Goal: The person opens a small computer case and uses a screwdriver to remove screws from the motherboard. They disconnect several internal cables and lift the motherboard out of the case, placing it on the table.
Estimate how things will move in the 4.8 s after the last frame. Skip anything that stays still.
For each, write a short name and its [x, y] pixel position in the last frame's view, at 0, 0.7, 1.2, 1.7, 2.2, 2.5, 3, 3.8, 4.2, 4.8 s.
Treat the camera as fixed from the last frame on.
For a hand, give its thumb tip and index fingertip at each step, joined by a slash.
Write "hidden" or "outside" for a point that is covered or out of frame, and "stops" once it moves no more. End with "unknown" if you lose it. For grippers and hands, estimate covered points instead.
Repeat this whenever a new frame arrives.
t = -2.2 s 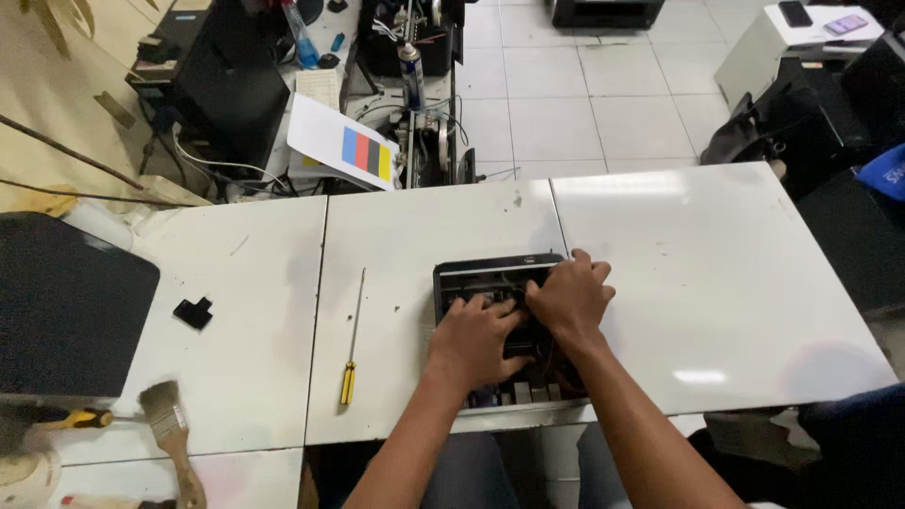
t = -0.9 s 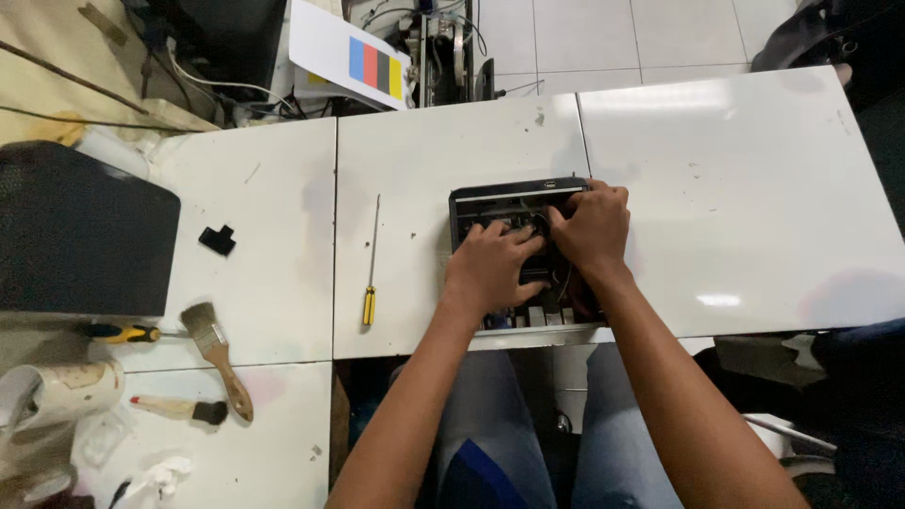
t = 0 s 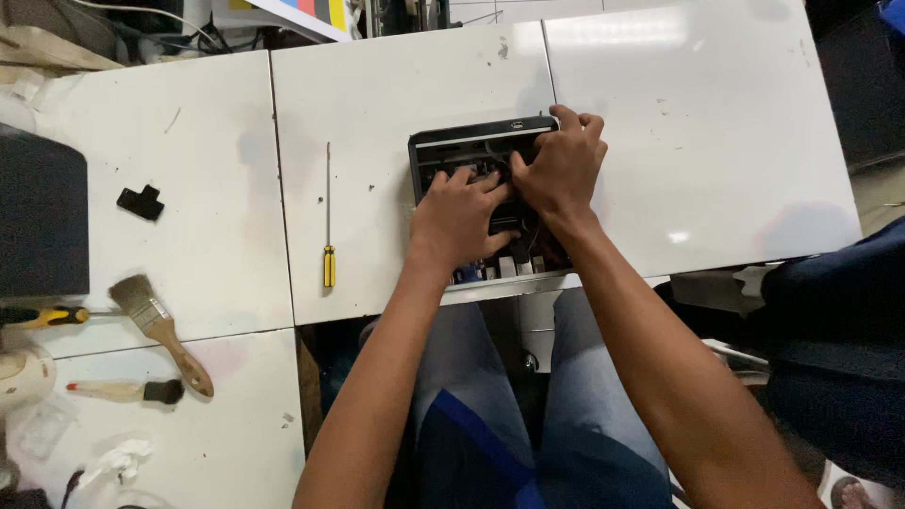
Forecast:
multicolored power cable with white connector: [533, 217] [534, 199] [533, 203] [539, 217] [540, 219] [542, 220] [544, 217] [542, 201] [546, 202] [585, 206]
right hand: [517, 157]/[533, 158] [534, 148]/[524, 143] [527, 151]/[528, 147] [529, 164]/[536, 150] [528, 154]/[530, 148] [530, 154]/[529, 148] [532, 156]/[530, 150] [509, 152]/[522, 156] [516, 146]/[526, 150] [532, 145]/[539, 144]

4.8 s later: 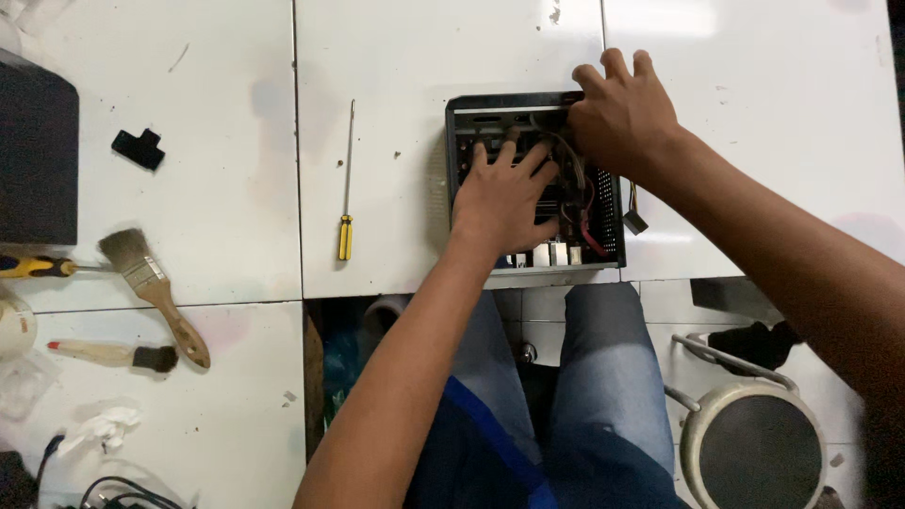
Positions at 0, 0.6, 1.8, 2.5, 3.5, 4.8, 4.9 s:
multicolored power cable with white connector: [631, 195] [621, 203] hidden hidden [622, 224] [580, 174] [581, 175]
left hand: [558, 223]/[552, 169] [563, 219]/[563, 122] [565, 225]/[548, 141] stops
right hand: [580, 123]/[587, 123] [577, 135]/[576, 130] [559, 123]/[591, 128] [560, 136]/[589, 134] [561, 127]/[595, 135] [587, 130]/[596, 127] [587, 128]/[594, 126]

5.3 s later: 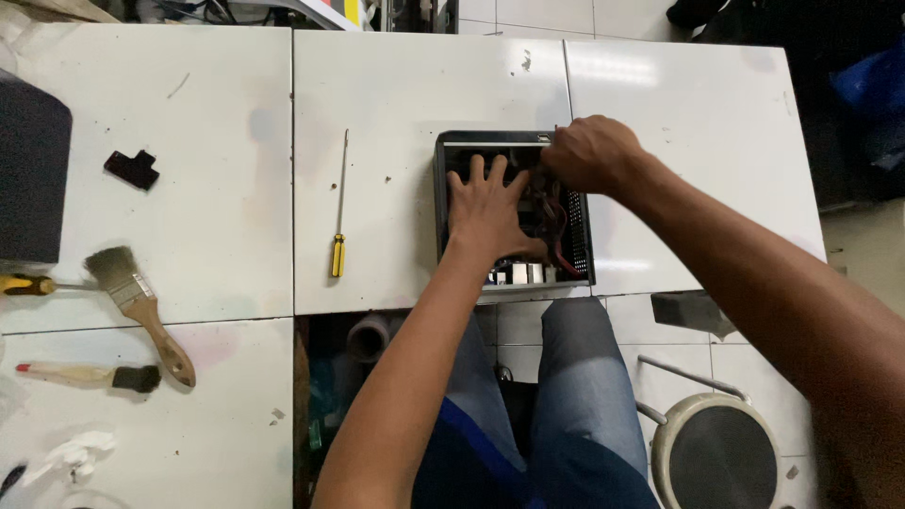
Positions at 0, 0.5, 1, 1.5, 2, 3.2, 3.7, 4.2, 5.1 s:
multicolored power cable with white connector: [552, 195] [599, 174] [677, 141] [657, 124] [607, 112] [576, 139] [587, 135] [590, 155] [588, 166]

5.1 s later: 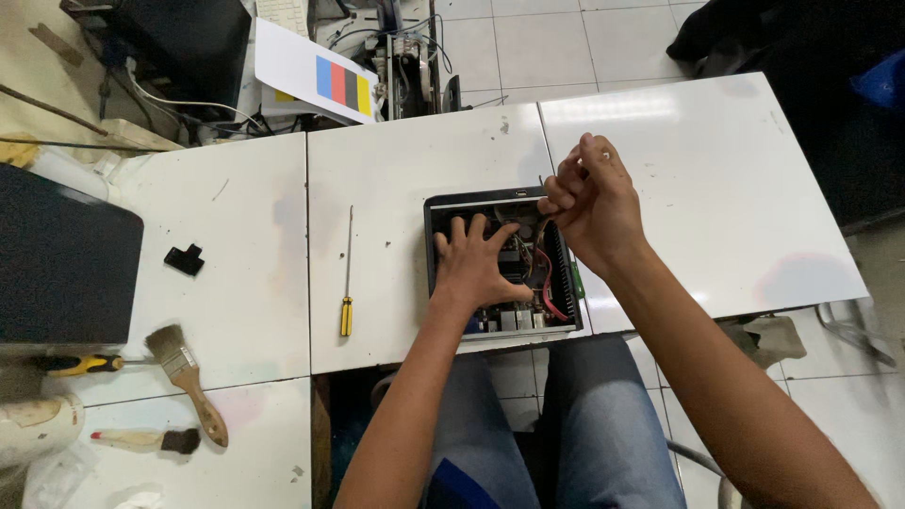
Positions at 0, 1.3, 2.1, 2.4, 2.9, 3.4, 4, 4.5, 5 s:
multicolored power cable with white connector: [547, 218] [566, 226] [568, 224] [568, 225] [574, 220] [580, 218] [585, 232] [594, 222] [604, 212]
left hand: [540, 293]/[514, 227] [540, 293]/[513, 226] [542, 294]/[513, 226] [541, 294]/[513, 225] [541, 293]/[513, 225] [541, 294]/[513, 224] [540, 295]/[512, 222] [540, 298]/[500, 224] [537, 301]/[496, 247]
right hand: [588, 135]/[579, 162] [596, 145]/[585, 175] [599, 144]/[588, 174] [601, 143]/[586, 173] [620, 139]/[601, 170] [629, 170]/[614, 188] [606, 181]/[589, 186] [553, 218]/[558, 187] [525, 232]/[530, 236]

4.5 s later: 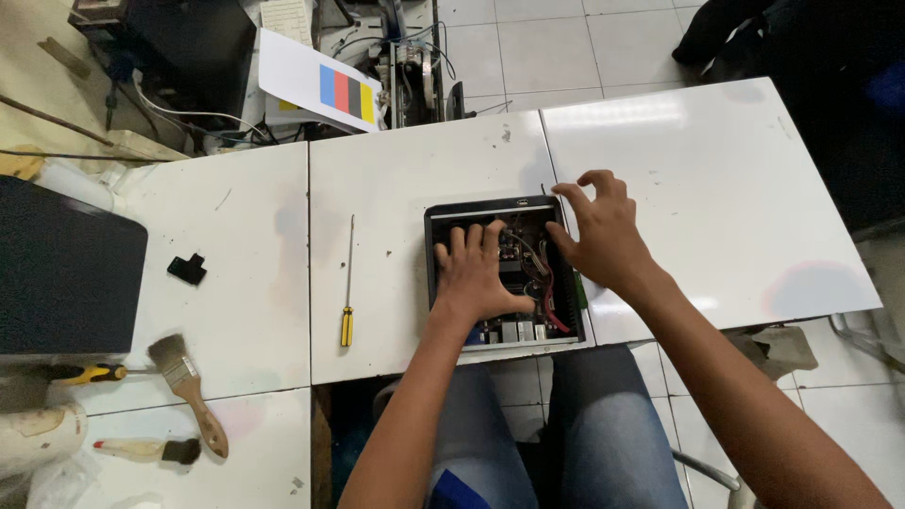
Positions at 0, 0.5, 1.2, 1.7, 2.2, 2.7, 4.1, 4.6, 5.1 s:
left hand: [542, 307]/[501, 231] [539, 310]/[497, 255] [509, 306]/[502, 256] [512, 301]/[499, 258] [516, 292]/[503, 251] [514, 292]/[505, 249] [495, 294]/[497, 247] [499, 299]/[500, 252] [480, 262]/[476, 222]
right hand: [554, 225]/[559, 194] [526, 239]/[531, 243] [576, 279]/[573, 265] [580, 281]/[571, 262] [569, 281]/[568, 265] [577, 277]/[570, 261] [546, 282]/[554, 243] [547, 252]/[548, 254] [557, 243]/[560, 235]

